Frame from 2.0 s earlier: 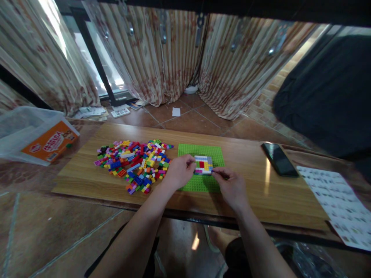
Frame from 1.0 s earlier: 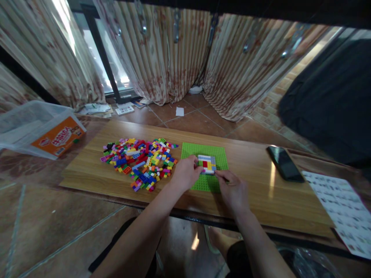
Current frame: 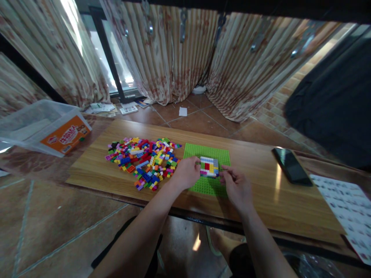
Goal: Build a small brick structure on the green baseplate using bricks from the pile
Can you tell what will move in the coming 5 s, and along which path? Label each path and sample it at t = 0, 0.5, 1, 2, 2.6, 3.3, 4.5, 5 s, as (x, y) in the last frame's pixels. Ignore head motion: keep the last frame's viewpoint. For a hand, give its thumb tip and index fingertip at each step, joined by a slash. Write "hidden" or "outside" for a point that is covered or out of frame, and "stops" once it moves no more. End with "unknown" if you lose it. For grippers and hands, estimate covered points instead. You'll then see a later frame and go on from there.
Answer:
green baseplate with brick structure: (207, 169) (207, 177) stops
right hand: (224, 170)/(220, 168) (220, 168)/(219, 164) (207, 171)/(207, 164) stops

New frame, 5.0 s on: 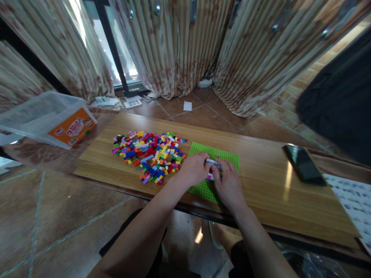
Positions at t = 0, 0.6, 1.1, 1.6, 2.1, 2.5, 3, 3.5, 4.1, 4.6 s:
left hand: (208, 163)/(210, 163) (208, 163)/(210, 163) (209, 163)/(210, 163) (208, 163)/(210, 162) (208, 163)/(210, 163) (209, 163)/(210, 163) (192, 150)/(195, 148) (148, 151)/(151, 151) (146, 161)/(146, 161) (193, 158)/(193, 157)
right hand: (213, 167)/(212, 161) (213, 167)/(213, 161) (213, 166)/(213, 161) (213, 167)/(212, 161) (213, 167)/(212, 161) (213, 167)/(212, 161) (213, 167)/(212, 160) (214, 165)/(213, 160) (212, 164)/(210, 160) (233, 157)/(223, 158)

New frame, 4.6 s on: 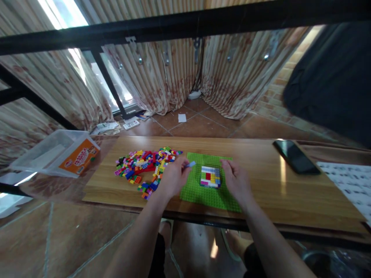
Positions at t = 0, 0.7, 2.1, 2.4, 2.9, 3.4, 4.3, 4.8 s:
green baseplate with brick structure: (210, 180) (212, 178) (212, 178) (212, 177) (215, 170) (219, 175) (223, 177) (224, 177)
light blue brick: (192, 164) (212, 167) (216, 166) (217, 165) (215, 160) (217, 166) (219, 169) (219, 168)
left hand: (189, 168)/(189, 167) (211, 169)/(215, 169) (207, 184)/(213, 163) (210, 183)/(212, 160) (224, 175)/(212, 156) (225, 176)/(217, 161) (226, 177)/(222, 160) (226, 177)/(221, 159)
right hand: (224, 161)/(218, 163) (219, 168)/(214, 168) (225, 165)/(221, 166) (226, 164)/(222, 165) (236, 162)/(232, 162) (230, 162)/(226, 164) (231, 164)/(227, 167) (233, 163)/(228, 164)

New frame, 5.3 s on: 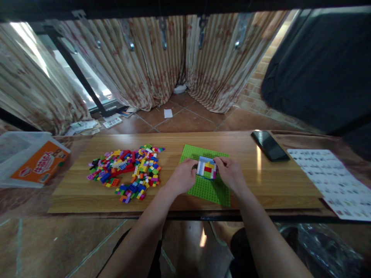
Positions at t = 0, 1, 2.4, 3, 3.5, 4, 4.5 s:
green baseplate with brick structure: (206, 172) (197, 175) stops
light blue brick: (201, 166) (193, 171) (192, 172) (195, 170) stops
left hand: (194, 170)/(202, 167) (148, 159)/(154, 160) (194, 164)/(193, 163) (189, 163)/(192, 159) (190, 160)/(193, 159) stops
right hand: (215, 158)/(213, 168) (206, 161)/(206, 160) (204, 158)/(201, 157) (206, 161)/(202, 162) (204, 162)/(200, 161) (205, 158)/(203, 158) (204, 158)/(201, 158)

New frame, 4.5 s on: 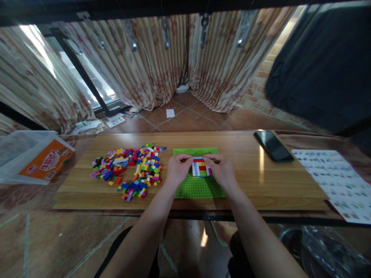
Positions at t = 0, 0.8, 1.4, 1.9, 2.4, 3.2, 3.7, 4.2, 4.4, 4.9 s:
long red brick: hidden hidden hidden hidden (135, 156) (179, 149) (188, 159) (191, 159) (195, 159) (205, 156)
left hand: (192, 159)/(194, 159) (181, 152)/(185, 154) (138, 152)/(140, 151) (126, 158)/(129, 153) (134, 162)/(136, 158) (179, 150)/(181, 151) (192, 161)/(193, 158) (193, 160)/(192, 159) (193, 158)/(194, 160) (193, 157)/(194, 158)

